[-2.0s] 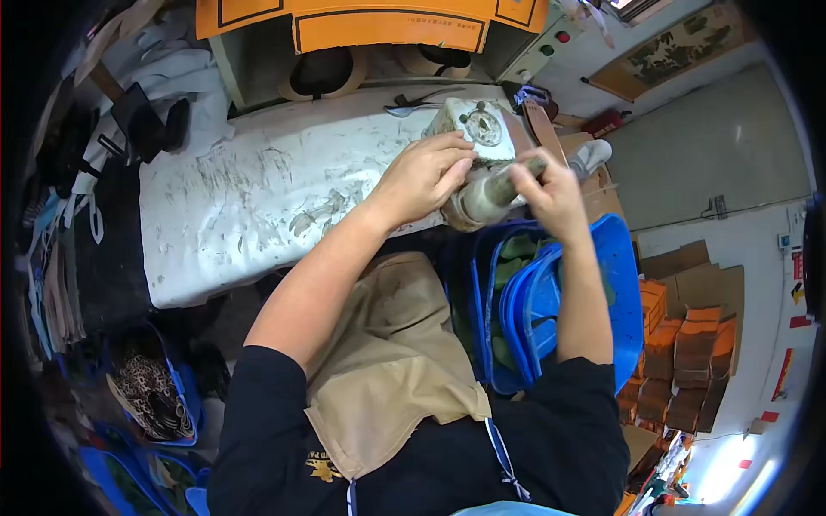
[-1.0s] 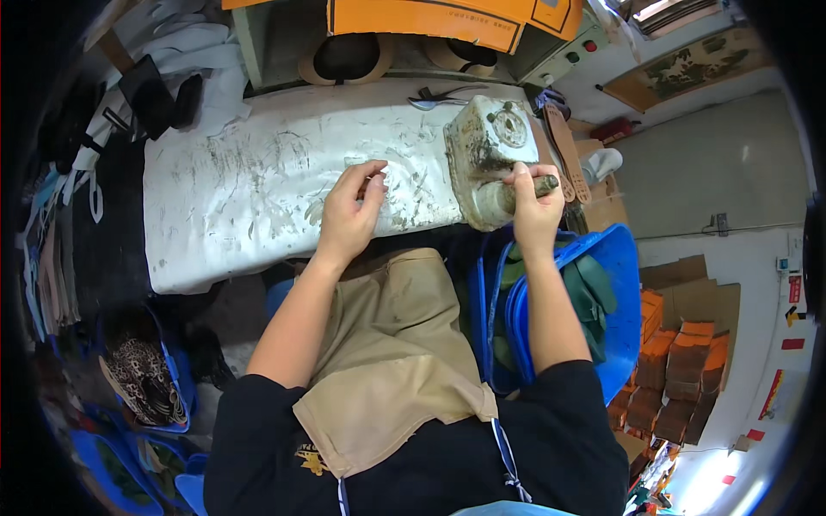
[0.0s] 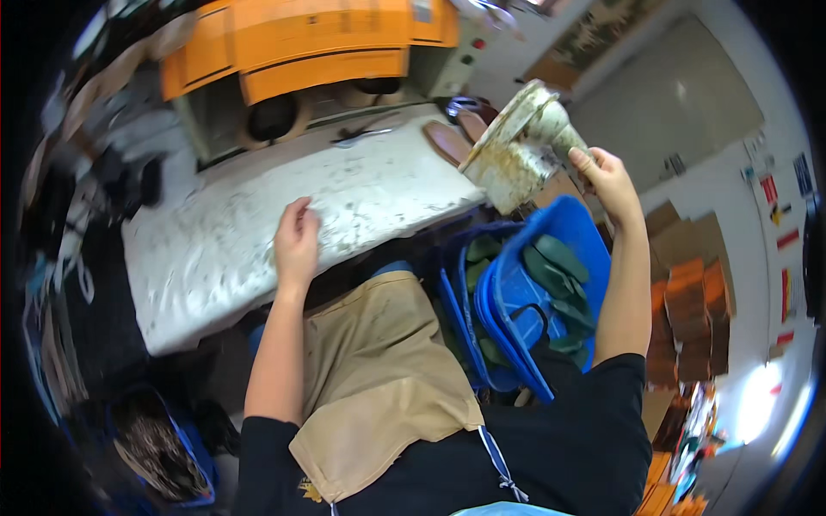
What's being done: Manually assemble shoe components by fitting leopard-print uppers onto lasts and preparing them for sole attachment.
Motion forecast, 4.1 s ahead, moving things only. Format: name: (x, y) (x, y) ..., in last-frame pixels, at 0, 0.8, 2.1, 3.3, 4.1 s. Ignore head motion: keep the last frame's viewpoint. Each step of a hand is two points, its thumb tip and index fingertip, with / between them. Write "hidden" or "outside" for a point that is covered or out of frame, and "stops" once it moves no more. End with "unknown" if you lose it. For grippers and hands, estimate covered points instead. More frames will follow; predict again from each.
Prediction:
glue-stained white plastic glue pot: (523, 146) (560, 195) (547, 195) stops
left hand: (310, 213)/(312, 201) (448, 226)/(447, 205) (378, 179)/(386, 149) (262, 225)/(314, 200) (283, 216)/(260, 174)
right hand: (573, 151)/(577, 169) (568, 183)/(567, 193) (440, 120)/(383, 96) (268, 311)/(243, 243) (278, 182)/(266, 158)

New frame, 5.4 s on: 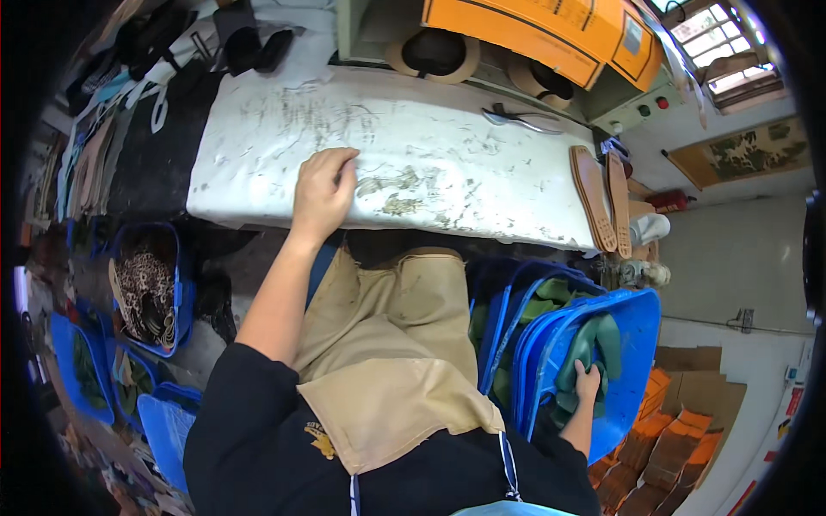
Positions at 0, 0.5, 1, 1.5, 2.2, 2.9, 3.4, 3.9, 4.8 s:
green shoe last: (587, 355) (631, 327) (432, 181) (432, 181) (432, 181) (418, 162) (422, 180) stops
green shoe last: hidden hidden hidden (576, 404) (634, 409) (504, 175) (470, 185) stops
green shoe last: hidden hidden hidden (604, 348) (604, 348) (604, 348) (604, 348) (585, 336) (643, 314)
left hand: (350, 165)/(353, 154) (341, 160)/(337, 154) (320, 155)/(322, 147) (335, 158)/(337, 153) (351, 159)/(352, 146) (451, 217)/(450, 184) (330, 168)/(325, 149) (340, 170)/(341, 156) (436, 183)/(441, 159)
right hand: (575, 365)/(591, 362) (641, 334)/(637, 320) (559, 222)/(575, 214) (584, 409)/(584, 413) (644, 413)/(645, 416) (508, 200)/(521, 169) (620, 338)/(634, 341) (580, 355)/(601, 340) (638, 311)/(647, 298)

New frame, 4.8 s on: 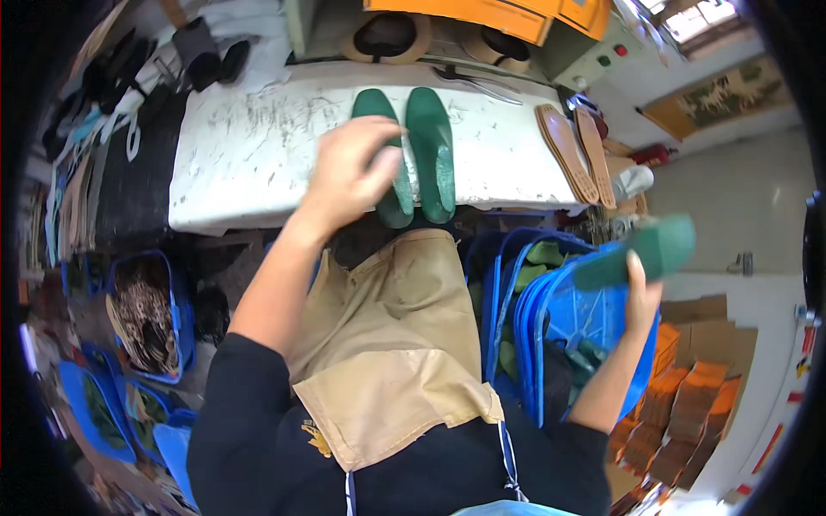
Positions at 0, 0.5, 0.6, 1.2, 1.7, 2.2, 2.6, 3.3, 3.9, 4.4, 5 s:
green shoe last: (383, 155) (355, 137) (375, 130) (364, 138) (357, 132) stops
green shoe last: (431, 152) (404, 125) (426, 123) (413, 124) (406, 118) stops
green shoe last: (636, 255) (501, 147) stops
green shoe last: hidden hidden hidden (592, 339) (607, 260) (454, 142) stops
green shoe last: hidden hidden hidden hidden hidden hidden (586, 391) (589, 385) (591, 198) (533, 155) (533, 155)
left hand: (397, 157)/(398, 133) (422, 178)/(422, 172) (427, 176)/(426, 170) (428, 176)/(425, 171) (434, 174)/(431, 169) (426, 174)/(422, 167) (432, 172)/(431, 168) unknown
right hand: (630, 255)/(638, 241) (586, 204)/(605, 191) (612, 276)/(622, 277) (596, 329)/(607, 346) (617, 285)/(626, 263) (555, 184)/(565, 169) (596, 364)/(602, 372) (594, 385)/(595, 391) (607, 190)/(602, 183) (611, 220)/(613, 217) (578, 356)/(587, 360)

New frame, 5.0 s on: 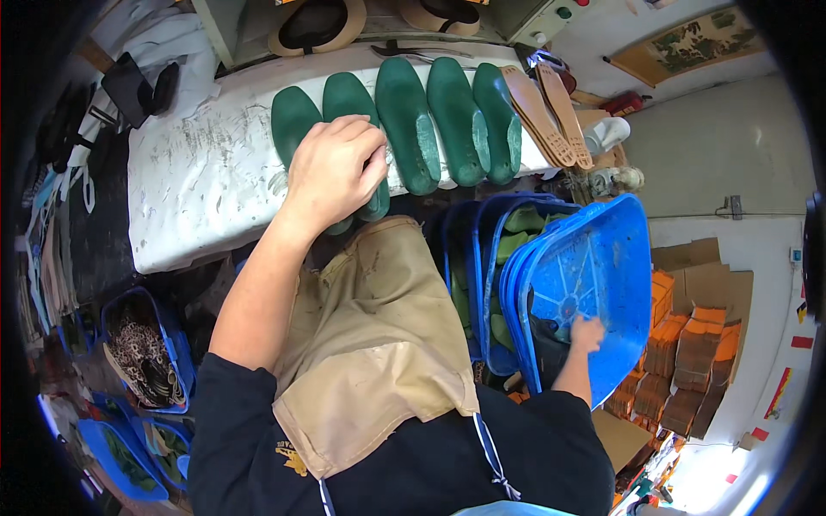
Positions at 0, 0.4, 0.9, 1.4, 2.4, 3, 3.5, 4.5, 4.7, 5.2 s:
green shoe last: (294, 132) (294, 132) (294, 132) (294, 132) (294, 132) (294, 132) (294, 132) (143, 177) (123, 191) (125, 222)
green shoe last: (350, 107) (350, 107) (350, 107) (350, 107) (350, 107) (350, 107) (350, 107) (176, 164) (150, 173) (146, 180)
green shoe last: (458, 121) (458, 121) (458, 121) (458, 121) (458, 121) (469, 114) (405, 90) stops
green shoe last: (408, 125) (408, 125) (408, 125) (408, 125) (350, 116) (353, 127) (353, 127) (257, 153) (253, 145) (253, 145)
green shoe last: (497, 123) (497, 123) (497, 123) (497, 123) (497, 123) (504, 102) (492, 72) stops
green shoe last: (567, 333) (586, 326) (610, 318) (538, 230) (401, 124) (410, 140) (410, 140) (292, 128) (300, 145) (300, 145)
left hand: (380, 152)/(378, 145) (383, 151)/(381, 145) (387, 151)/(382, 147) (455, 211)/(553, 169) (398, 141)/(384, 117) (301, 240)/(274, 201) (342, 222)/(296, 171) (179, 198)/(180, 179) (150, 205)/(149, 186) (228, 175)/(228, 145)
right hand: (575, 322)/(584, 325) (577, 321)/(581, 325) (611, 312)/(609, 313) (590, 246)/(574, 192) (418, 162)/(432, 127) (486, 132)/(508, 141) (446, 136)/(470, 109) (264, 160)/(278, 112) (416, 105)/(440, 77) (428, 59)/(432, 55)

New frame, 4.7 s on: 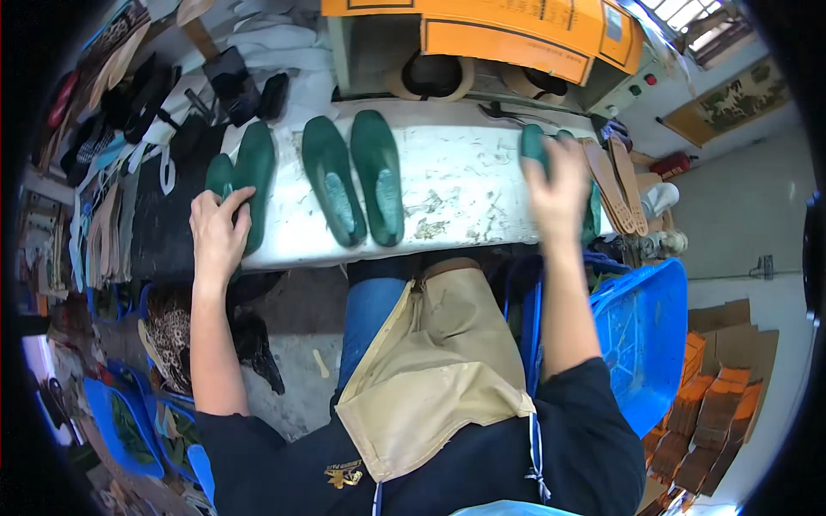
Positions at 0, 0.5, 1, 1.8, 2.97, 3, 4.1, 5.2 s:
green shoe last: (221, 187) (214, 218) stops
green shoe last: (333, 181) (333, 181) (333, 181) (333, 181) (333, 181) (333, 181) (369, 164) (378, 178)
green shoe last: (378, 177) (378, 177) (378, 177) (378, 177) (378, 177) (378, 177) (414, 173) (420, 168)
metal lasting pliers: (512, 114) (505, 113) (510, 183) stops
tan rubber sole: (609, 186) (609, 186) (609, 186) (609, 186) (609, 186) (609, 186) (626, 197) hidden
tan rubber sole: (629, 186) (629, 186) (629, 186) (629, 186) (632, 159) (639, 159) (635, 185) hidden
left hand: (246, 208)/(247, 190) (345, 201)/(344, 172) (343, 202)/(341, 173) (354, 196)/(349, 166) (394, 207)/(394, 178) (394, 207)/(394, 178) (402, 207)/(399, 176) (338, 220)/(338, 210)
right hand: (517, 170)/(536, 147) (516, 123)/(520, 119) (471, 172)/(476, 151) (522, 187)/(538, 158) (627, 187)/(638, 164) (629, 186)/(640, 162) (624, 190)/(633, 164) outside

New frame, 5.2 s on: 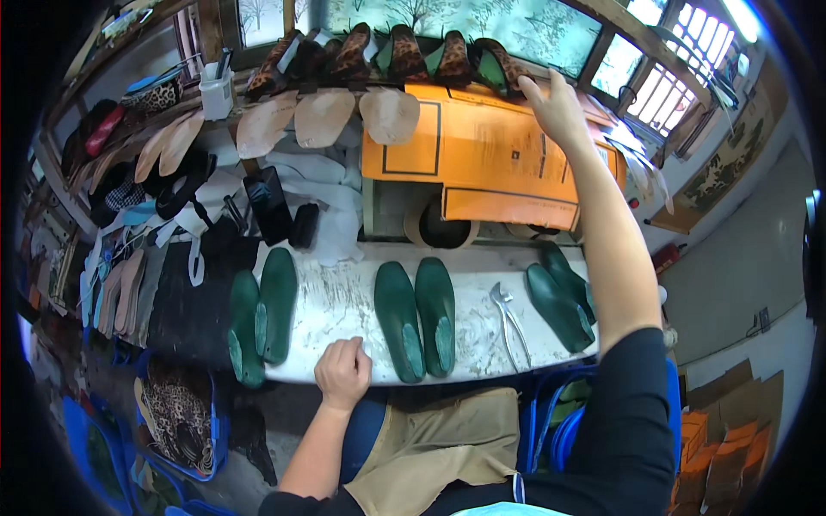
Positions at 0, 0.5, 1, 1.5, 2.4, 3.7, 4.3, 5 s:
green shoe last: (245, 328) (245, 328) (245, 328) (245, 328) (245, 328) (245, 328) (245, 328) (240, 299)
leopard-print shoe on a last: (497, 67) (491, 67) (501, 47) (349, 25) (354, 27) (354, 27) hidden hidden
leopard-print shoe on a last: (452, 59) (452, 59) (452, 59) (452, 59) (452, 58) (389, 34) hidden hidden
left hand: (357, 351)/(358, 343) (362, 361)/(363, 350) (367, 359)/(368, 351) (367, 359)/(367, 349) (363, 359)/(366, 348) (358, 351)/(355, 341) (345, 343)/(346, 342) (273, 316)/(258, 293)
right hand: (523, 83)/(548, 78) (498, 65)/(496, 70) (525, 52)/(525, 63) (350, 22)/(376, 40) (456, 52)/(462, 65) (509, 80)/(523, 55) (494, 322)/(506, 298) (496, 324)/(505, 302)

